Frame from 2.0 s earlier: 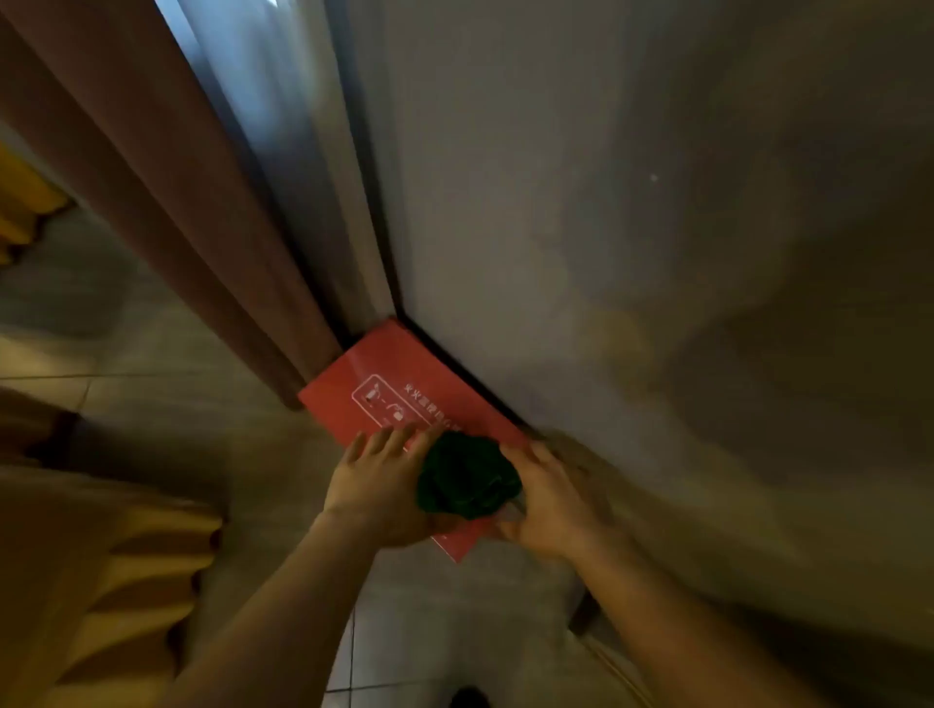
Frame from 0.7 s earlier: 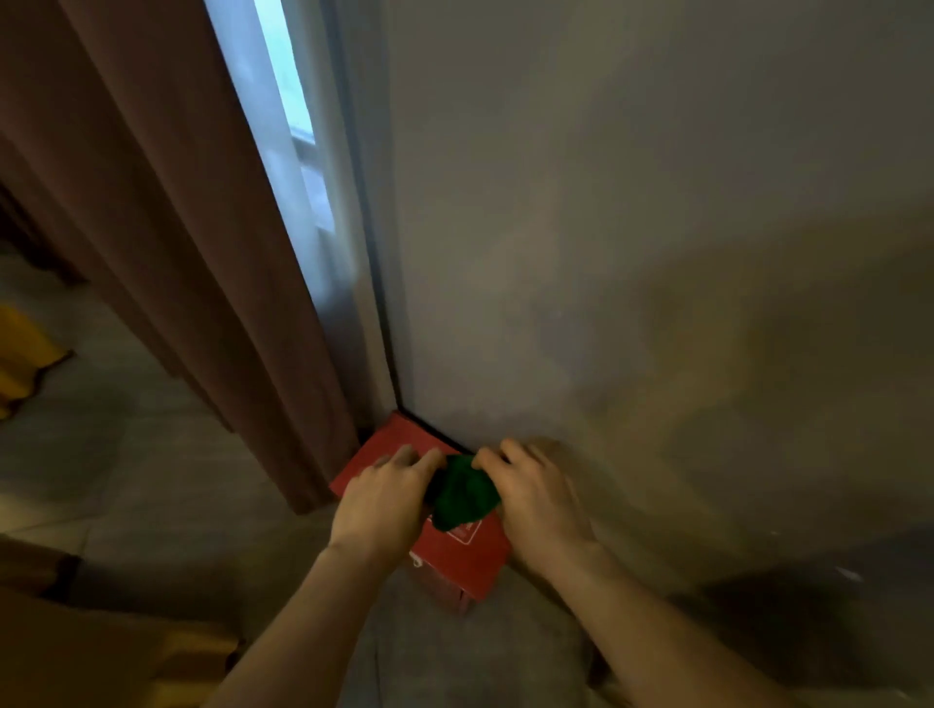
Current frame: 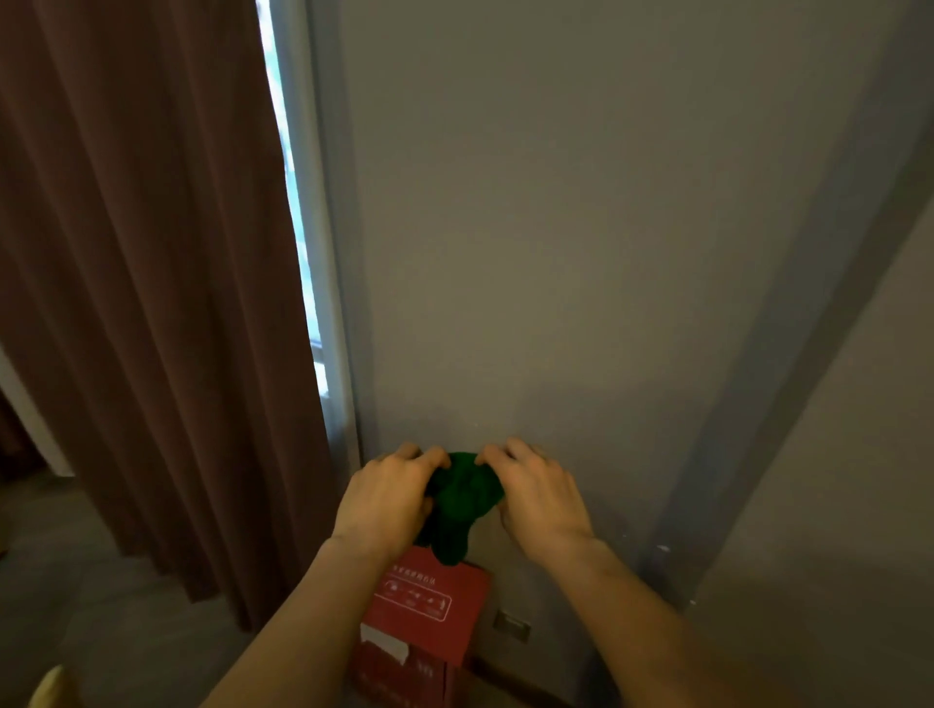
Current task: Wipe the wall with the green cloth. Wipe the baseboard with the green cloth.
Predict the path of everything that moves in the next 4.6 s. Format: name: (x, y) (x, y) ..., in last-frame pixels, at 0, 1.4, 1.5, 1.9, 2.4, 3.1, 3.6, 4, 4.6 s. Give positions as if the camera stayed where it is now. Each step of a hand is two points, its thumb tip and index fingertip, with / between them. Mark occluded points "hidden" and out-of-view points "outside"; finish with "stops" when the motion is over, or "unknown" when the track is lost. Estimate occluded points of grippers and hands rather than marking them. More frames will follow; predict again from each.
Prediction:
green cloth: (461, 499) outside outside outside outside outside outside outside outside
left hand: (429, 490)/(446, 455) outside outside outside (908, 648)/outside outside outside outside outside
right hand: (512, 492)/(482, 459) outside outside outside outside outside outside outside outside

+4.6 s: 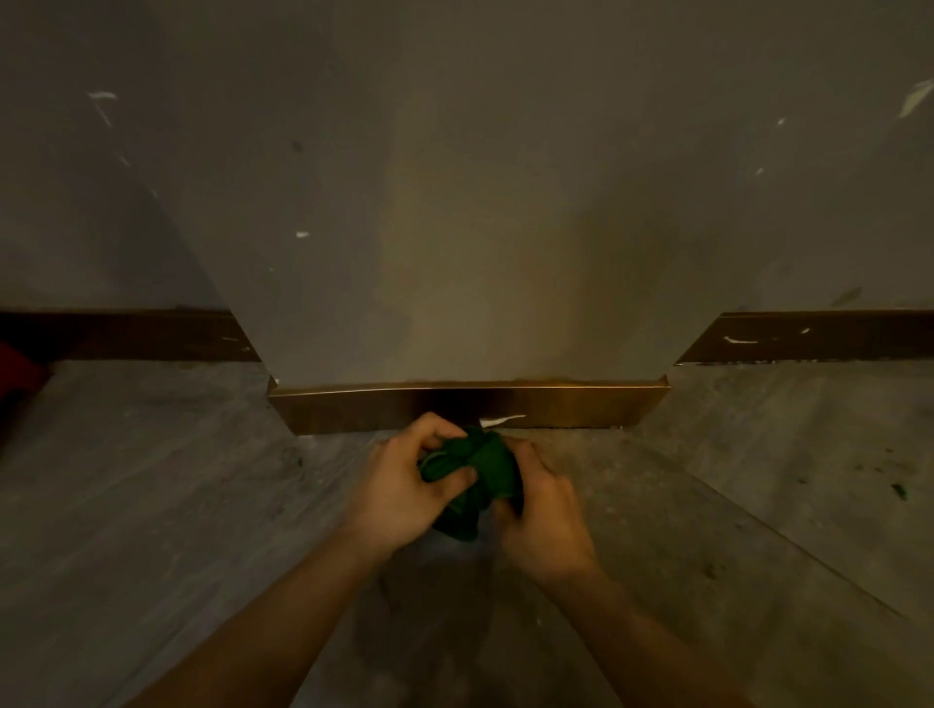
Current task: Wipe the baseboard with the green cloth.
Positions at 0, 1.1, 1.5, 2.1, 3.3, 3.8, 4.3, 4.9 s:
green cloth: (474, 479) (516, 453) (490, 470) (493, 434) (584, 426) (627, 428) (491, 426) (545, 427)
left hand: (468, 474)/(465, 446) (491, 526)/(440, 431) (485, 520)/(439, 440) (488, 528)/(435, 443) stops
right hand: (494, 502)/(492, 439) (552, 498)/(515, 447) (477, 516)/(475, 458) (465, 465)/(447, 438) (571, 451)/(556, 434) (626, 462)/(608, 442) (463, 457)/(447, 431) (529, 453)/(516, 437)

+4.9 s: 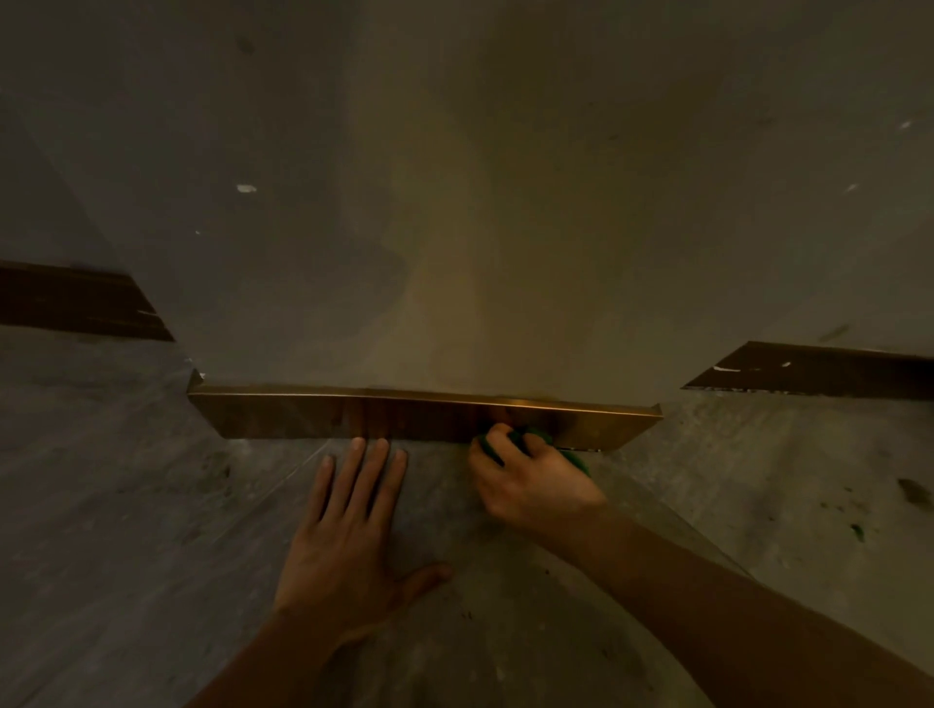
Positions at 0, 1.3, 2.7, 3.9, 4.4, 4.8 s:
green cloth: (525, 448) (577, 502) (831, 480) (797, 425) (776, 418) (751, 415)
left hand: (452, 567)/(400, 459) (484, 571)/(440, 443) (720, 395)/(777, 375) (760, 411)/(783, 389) (771, 421)/(776, 392) (760, 477)/(697, 387)
right hand: (506, 477)/(491, 456) (586, 500)/(563, 442) outside (821, 431)/(810, 396) (768, 440)/(787, 377) (765, 456)/(772, 392)

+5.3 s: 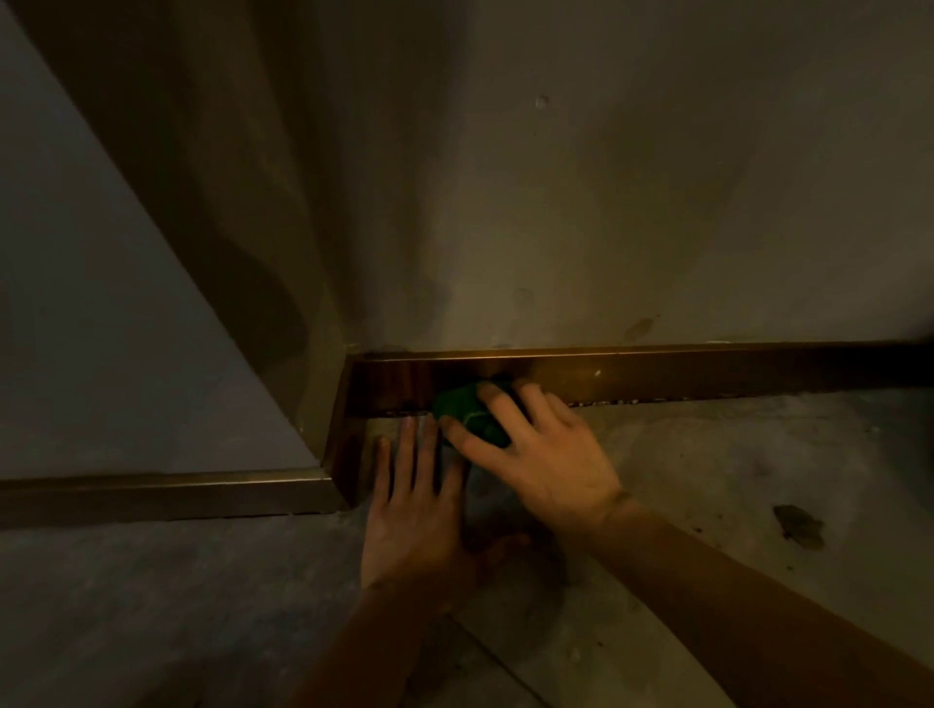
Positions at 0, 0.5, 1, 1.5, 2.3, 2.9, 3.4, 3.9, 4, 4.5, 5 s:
green cloth: (473, 413) (461, 401) (537, 396) (586, 387) (600, 449) (564, 485) (560, 524) (553, 546) (558, 545) (578, 516) (606, 418)
left hand: (527, 536)/(457, 433) (526, 538)/(464, 431) (524, 533)/(467, 428) (526, 534)/(468, 424) (527, 534)/(467, 420) (552, 534)/(543, 402) (540, 536)/(556, 458) (527, 544)/(549, 487) (531, 545)/(556, 490) (568, 525)/(579, 467) (597, 563)/(526, 415)
right hand: (498, 455)/(457, 415) (472, 423)/(451, 403) (558, 419)/(526, 390) (626, 431)/(575, 377) (608, 480)/(589, 410) (573, 507)/(575, 442) (565, 554)/(558, 477) (579, 565)/(557, 500) (585, 567)/(564, 503) (575, 553)/(578, 460) (643, 460)/(623, 400)

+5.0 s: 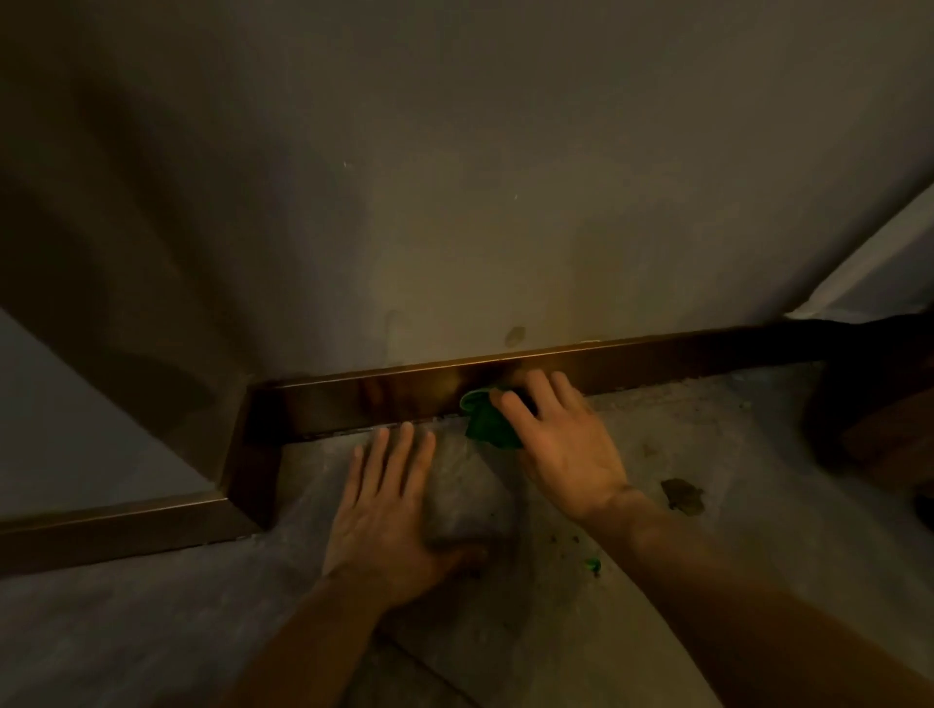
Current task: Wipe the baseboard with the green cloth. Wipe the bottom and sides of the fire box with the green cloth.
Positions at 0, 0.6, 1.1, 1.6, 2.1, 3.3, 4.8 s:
green cloth: (493, 418) (548, 387) (440, 493) (376, 515) (341, 542) hidden outside
left hand: (488, 548)/(424, 423) (482, 553)/(425, 436) (455, 517)/(433, 410) (348, 518)/(360, 448) (311, 550)/(319, 477) unknown
right hand: (529, 451)/(504, 399) (567, 430)/(570, 378) (453, 517)/(437, 455) (418, 532)/(366, 480) (389, 549)/(320, 472) unknown

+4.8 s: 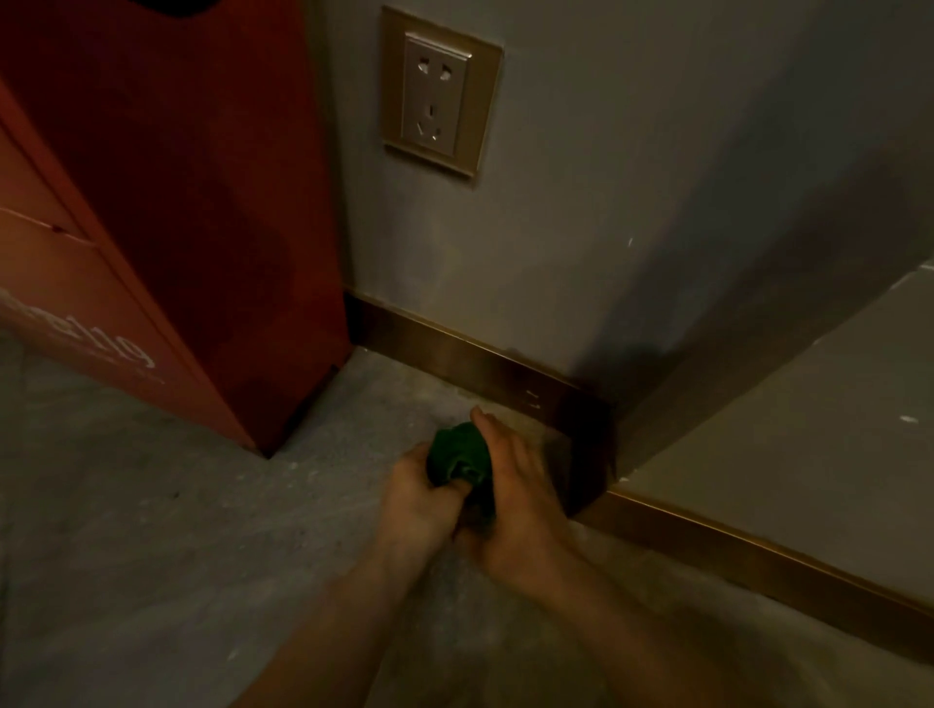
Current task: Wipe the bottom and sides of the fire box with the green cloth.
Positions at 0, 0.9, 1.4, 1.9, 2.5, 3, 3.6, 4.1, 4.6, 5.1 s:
green cloth: (461, 466) (473, 409) (445, 370) (488, 391) (529, 400) (541, 401) (490, 463) (466, 506) (463, 533) (475, 596)
left hand: (465, 479)/(463, 453) (496, 517)/(444, 436) (492, 513)/(453, 440) (492, 515)/(454, 439) (492, 517)/(454, 440) (492, 515)/(454, 438) (493, 519)/(455, 438) (489, 547)/(465, 431) (456, 564)/(455, 485) (466, 624)/(451, 533)
right hand: (444, 526)/(475, 405) (501, 451)/(468, 394) (452, 403)/(453, 394) (510, 433)/(495, 414) (536, 437)/(533, 426) (548, 445)/(547, 430) (486, 511)/(491, 452) (461, 520)/(476, 466) (472, 579)/(468, 499) (515, 613)/(487, 549)

